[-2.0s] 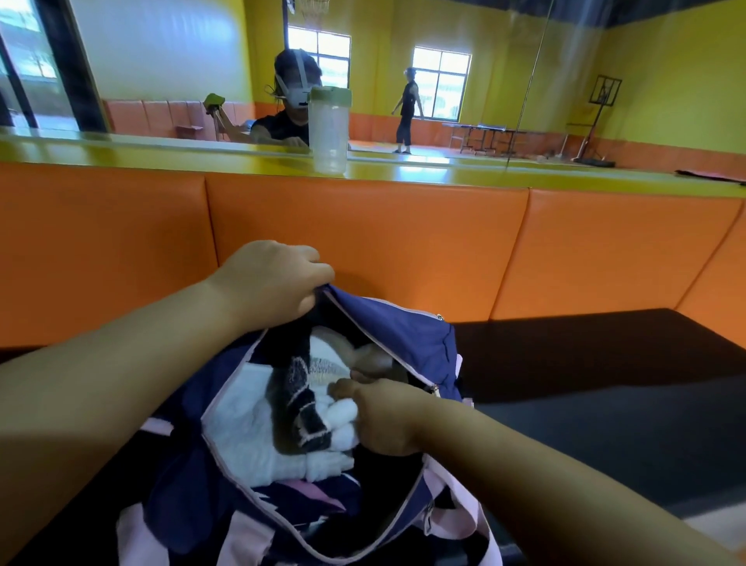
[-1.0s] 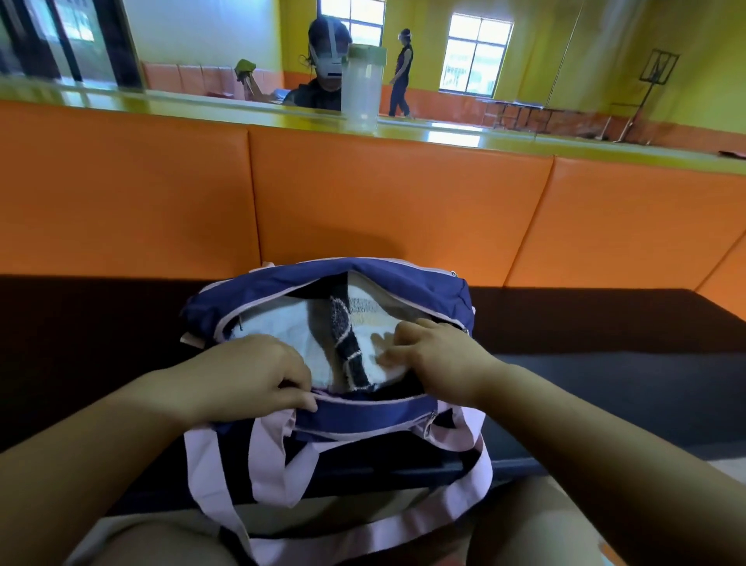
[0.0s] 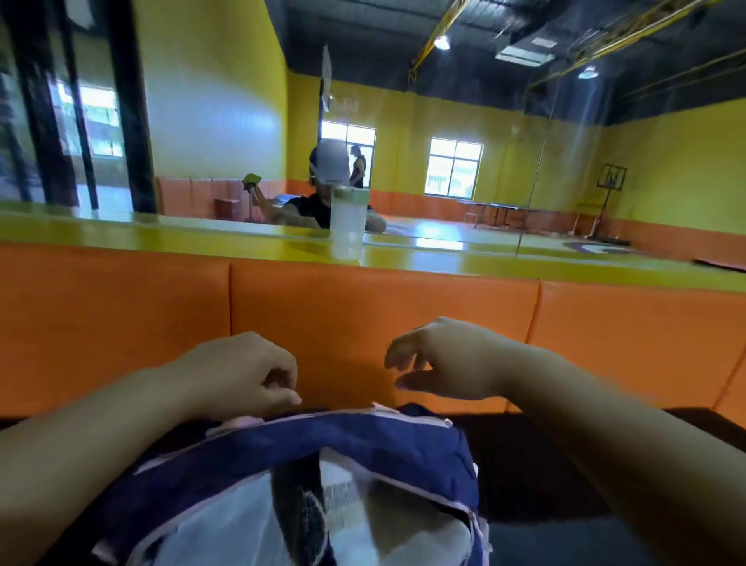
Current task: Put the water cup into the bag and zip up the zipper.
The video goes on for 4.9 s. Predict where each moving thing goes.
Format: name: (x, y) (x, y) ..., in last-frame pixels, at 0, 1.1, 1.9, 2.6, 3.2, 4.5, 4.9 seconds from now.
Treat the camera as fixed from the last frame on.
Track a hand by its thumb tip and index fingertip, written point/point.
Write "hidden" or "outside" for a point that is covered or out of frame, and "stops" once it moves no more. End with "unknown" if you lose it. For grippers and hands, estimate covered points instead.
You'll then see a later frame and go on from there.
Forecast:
navy duffel bag with pink straps: (303, 496) (303, 496) (303, 496) (291, 511) (270, 493) (306, 512) (291, 524)
translucent water cup with green lid: (347, 223) (342, 223) (333, 319) (305, 406) (246, 409) hidden (253, 431)
left hand: (302, 403)/(289, 398) (298, 271)/(294, 245) (287, 385)/(282, 388) (221, 430)/(220, 436) (195, 454)/(229, 368) (311, 422)/(316, 407) (463, 529)/(451, 494)
right hand: (395, 380)/(382, 363) (331, 202)/(341, 184) (330, 335)/(338, 278) (324, 433)/(333, 368) (259, 441)/(243, 382) (391, 434)/(388, 423) (472, 527)/(469, 508)

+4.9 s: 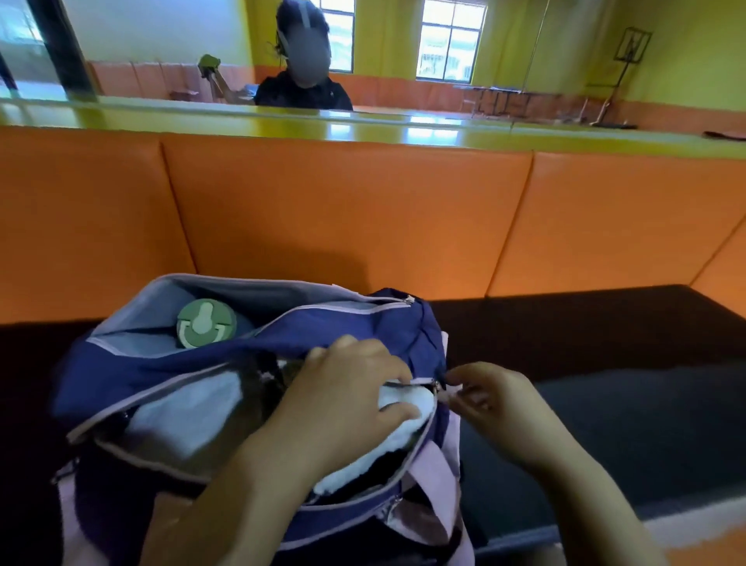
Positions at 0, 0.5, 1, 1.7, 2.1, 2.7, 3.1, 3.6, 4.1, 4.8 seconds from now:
navy duffel bag with pink straps: (251, 403) (257, 418) (273, 424) (272, 429) (271, 426) (277, 417) (273, 427) (280, 429) (265, 425) (278, 398)
left hand: (425, 397)/(416, 368) (377, 442)/(393, 447) (479, 389)/(471, 383) (420, 390)/(424, 395) (336, 400)/(345, 406) (182, 432)/(193, 436) (100, 460)/(109, 458) (53, 457)/(60, 445) (377, 341)/(370, 337) (437, 314)/(427, 322)
right hand: (439, 395)/(437, 380) (467, 397)/(460, 410) (486, 385)/(478, 410) (454, 394)/(444, 382) (454, 400)/(447, 378) (390, 406)/(387, 399) (293, 445)/(301, 438) (301, 457)/(311, 456) (445, 368)/(453, 362) (446, 335)/(446, 313)

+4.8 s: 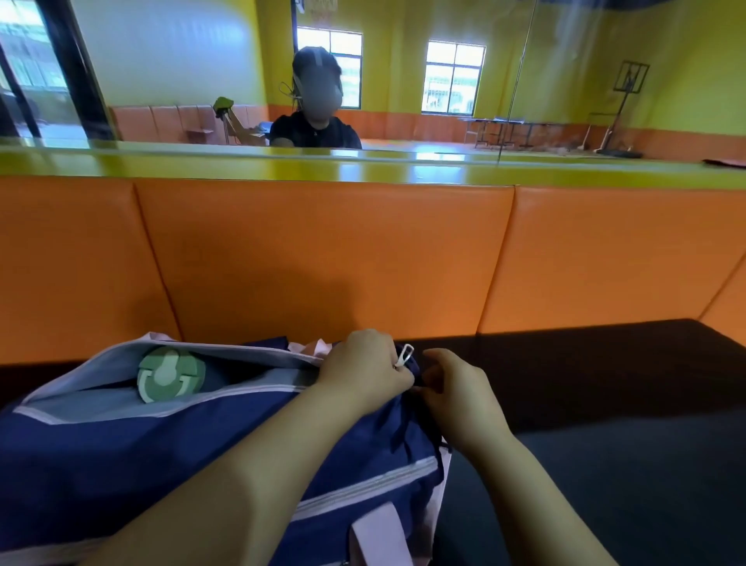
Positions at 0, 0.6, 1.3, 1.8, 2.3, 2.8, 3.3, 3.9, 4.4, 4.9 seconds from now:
navy duffel bag with pink straps: (221, 461) (227, 478) (226, 491) (229, 486) (208, 503) (197, 513) (212, 499) (214, 503) (229, 489) (216, 502)
left hand: (404, 363)/(394, 372) (307, 352)/(317, 361) (106, 384)/(127, 385) outside (46, 463)/(41, 455) outside outside outside outside outside
right hand: (415, 386)/(416, 361) (432, 374)/(430, 381) (342, 383)/(343, 387) (268, 385)/(274, 388) (294, 449)/(299, 434) outside/(380, 525) (383, 553)/(379, 512) outside/(347, 499) outside/(344, 522) outside/(348, 535)

